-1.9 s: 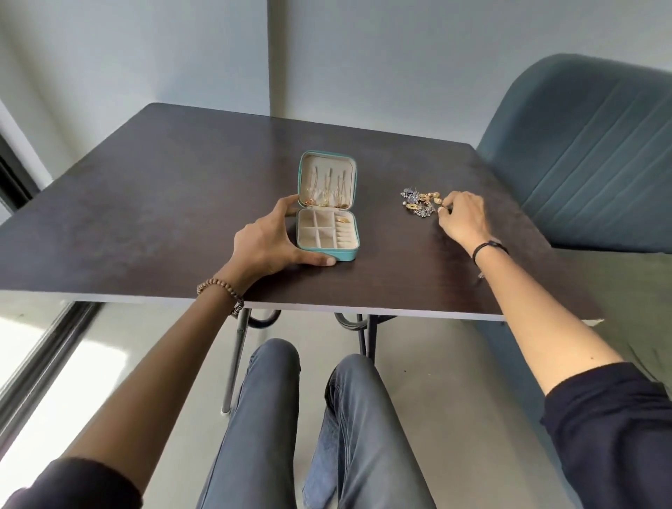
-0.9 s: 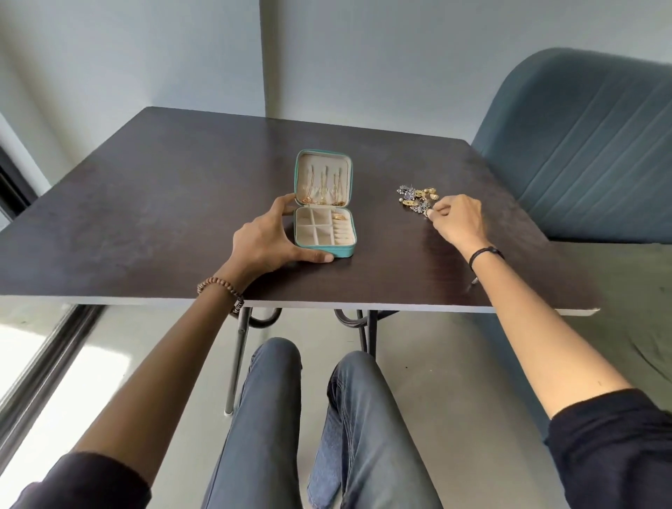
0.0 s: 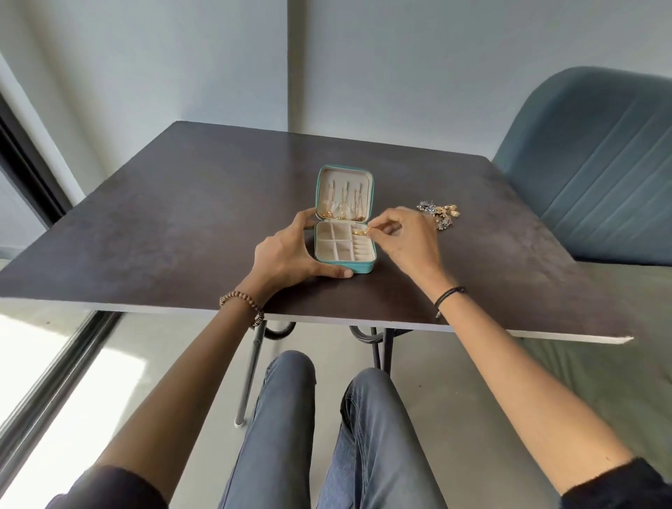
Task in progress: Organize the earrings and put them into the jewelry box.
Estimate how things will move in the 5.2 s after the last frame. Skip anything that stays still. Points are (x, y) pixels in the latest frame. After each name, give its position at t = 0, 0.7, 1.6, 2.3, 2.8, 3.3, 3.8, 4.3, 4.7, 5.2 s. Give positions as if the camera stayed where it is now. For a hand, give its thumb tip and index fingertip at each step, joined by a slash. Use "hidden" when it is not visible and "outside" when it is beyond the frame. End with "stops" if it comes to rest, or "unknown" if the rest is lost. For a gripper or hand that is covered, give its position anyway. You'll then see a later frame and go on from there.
gold ring: (455, 213) (455, 213) (455, 213) (452, 211) (437, 207) (366, 228) (356, 233) (360, 238) stops
right hand: (369, 232)/(369, 228) (371, 240)/(369, 243) (389, 232)/(378, 230) (455, 213)/(454, 216) (440, 209)/(437, 215) (374, 230)/(368, 228) (364, 237)/(356, 227) (368, 241)/(359, 232) (367, 242)/(359, 234) (369, 236)/(357, 236)

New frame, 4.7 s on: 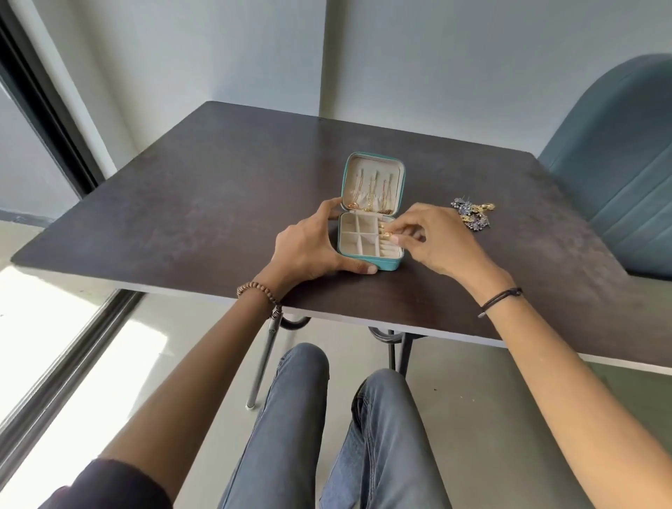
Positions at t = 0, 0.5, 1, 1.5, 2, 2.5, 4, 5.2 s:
teal jewelry box: (371, 215) (371, 215) (371, 215) (371, 215) (371, 215) (371, 215) (371, 215) (315, 204)
gold ring: (387, 230) (387, 230) (387, 230) (387, 230) (387, 230) (387, 230) (387, 230) (331, 222)
gold ring: (385, 235) (385, 236) (387, 236) (387, 236) (387, 236) (387, 236) (387, 236) (332, 229)
gold ring: (490, 207) (490, 207) (488, 208) (486, 208) (500, 210) (419, 221) (390, 240) (333, 235)
left hand: (377, 265)/(346, 198) (377, 264)/(346, 199) (376, 262)/(347, 197) (378, 262)/(347, 197) (380, 262)/(347, 197) (378, 262)/(346, 197) (377, 263)/(344, 198) (363, 253)/(347, 205)
right hand: (395, 239)/(387, 230) (398, 233)/(384, 232) (452, 215)/(447, 216) (490, 210)/(483, 207) (511, 213)/(500, 216) (428, 219)/(425, 225) (400, 239)/(396, 232) (369, 232)/(370, 228)

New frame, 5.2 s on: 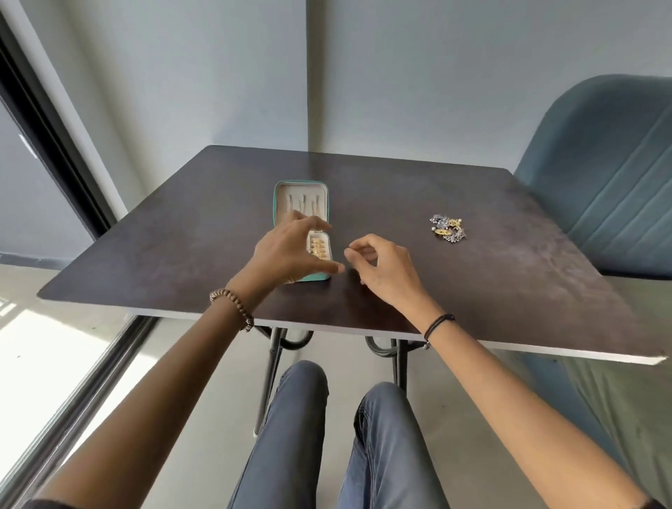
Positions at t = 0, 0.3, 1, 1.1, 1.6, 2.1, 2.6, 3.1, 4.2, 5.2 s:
gold and green earring: hidden hidden hidden hidden (453, 219) (464, 214) (409, 194) (388, 209) stops
gold and green earring: hidden hidden hidden hidden (444, 215) (432, 216) (403, 201) (383, 206) stops
left hand: (344, 268)/(329, 227) (413, 242)/(406, 229) (448, 231)/(457, 225) (447, 231)/(452, 227) (435, 217)/(441, 215) (424, 210)/(435, 208) (395, 194)/(398, 190) (370, 201)/(376, 203) (426, 205)/(430, 204) (439, 189)/(446, 191)
right hand: (350, 249)/(352, 246) (409, 242)/(410, 239) (466, 229)/(452, 221) (461, 228)/(455, 223) (452, 222)/(452, 217) (468, 220)/(460, 208) (414, 198)/(410, 192) (391, 206)/(391, 205) (446, 211)/(444, 211) (448, 188)/(449, 190)

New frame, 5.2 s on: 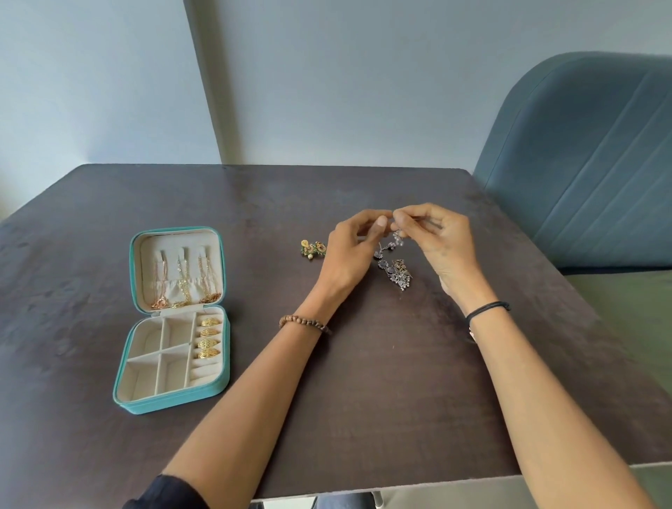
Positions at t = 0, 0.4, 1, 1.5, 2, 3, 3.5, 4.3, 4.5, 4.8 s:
silver dangling earring: (393, 240) (388, 240) (380, 240) (369, 236) (373, 242) (373, 245) (371, 245) (359, 214) (366, 224) (359, 221)
silver dangling earring: (383, 264) (383, 264) (383, 264) (374, 256) (397, 240) (399, 246) (398, 237) (381, 214) (377, 221) (369, 220)
left hand: (384, 218)/(394, 219) (390, 225)/(388, 213) (377, 210)/(371, 221) (363, 205)/(366, 218) (375, 213)/(378, 213) (381, 220)/(378, 218) (380, 213)/(378, 214) (368, 197)/(370, 190) (363, 199)/(365, 196) (366, 200)/(367, 199)
right hand: (396, 217)/(397, 217) (395, 220)/(394, 214) (389, 226)/(388, 224) (372, 253)/(376, 251) (397, 212)/(393, 218) (397, 227)/(395, 224) (407, 209)/(408, 211) (394, 192)/(394, 191) (383, 203)/(385, 202) (379, 204)/(380, 202)

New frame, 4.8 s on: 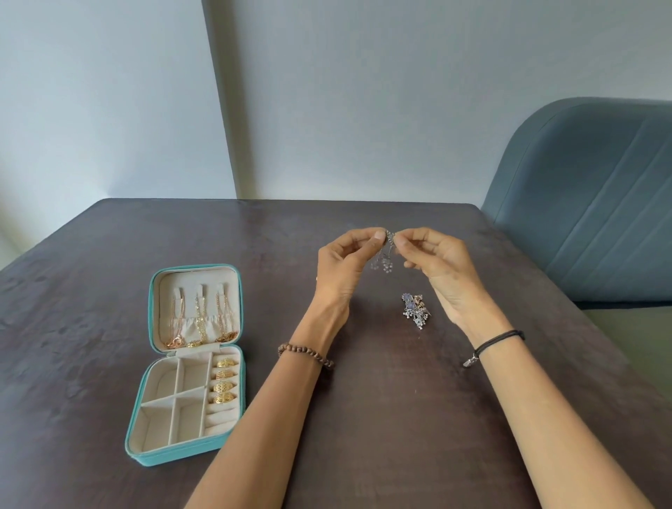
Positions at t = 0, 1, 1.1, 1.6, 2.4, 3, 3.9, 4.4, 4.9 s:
silver dangling earring: (376, 258) (384, 282) (386, 282) (381, 286) (382, 280) hidden hidden hidden hidden
silver dangling earring: (387, 258) (392, 282) (392, 282) (388, 285) (390, 280) hidden hidden hidden hidden
small stud earring: hidden hidden hidden hidden hidden (423, 295) (424, 301) (426, 271) (426, 274)
small stud earring: hidden hidden hidden hidden hidden hidden (431, 301) (436, 279) (433, 275)
left hand: (383, 238)/(383, 236) (381, 259)/(377, 262) (384, 260)/(382, 263) (381, 260)/(382, 258) (374, 270)/(373, 262) (403, 290)/(410, 284) (418, 298)/(421, 297) (417, 277)/(428, 268) (429, 278)/(426, 278)
right hand: (396, 242)/(397, 240) (391, 264)/(392, 264) (391, 261)/(393, 261) (399, 263)/(397, 264) (394, 268)/(395, 264) (425, 286)/(420, 284) (431, 302)/(427, 301) (444, 284)/(435, 274) (430, 283)/(430, 275)

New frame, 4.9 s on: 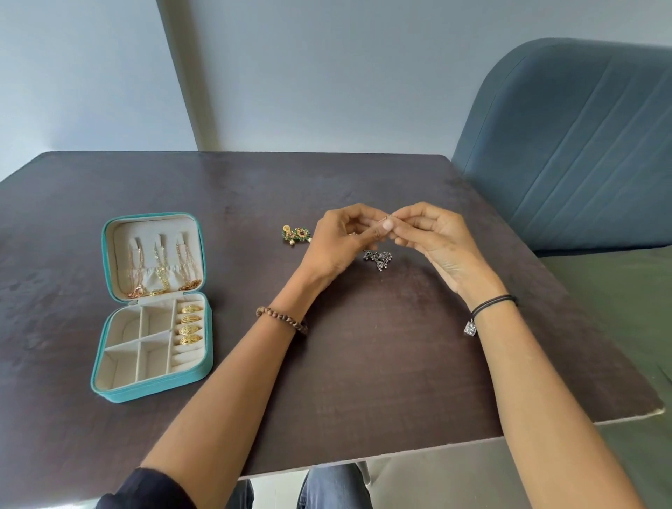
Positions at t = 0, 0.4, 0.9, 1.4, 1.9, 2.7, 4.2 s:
small stud earring: (388, 219) (386, 213) (379, 211) (377, 213) (317, 257) hidden hidden
small stud earring: (395, 220) (392, 215) (387, 211) (377, 225) (322, 260) hidden hidden
oxidized silver earring: (382, 260) (382, 260) (382, 260) (382, 260) (382, 260) (382, 260) (390, 236)
left hand: (391, 223)/(389, 223) (388, 224)/(386, 222) (384, 220)/(379, 215) (377, 215)/(374, 216) (318, 247)/(313, 253) (348, 248)/(350, 245) (364, 219)/(357, 225)
right hand: (392, 227)/(393, 220) (394, 219)/(396, 210) (395, 218)/(392, 207) (384, 218)/(388, 210) (323, 263)/(326, 253) (382, 225)/(386, 228) (390, 210)/(392, 210)

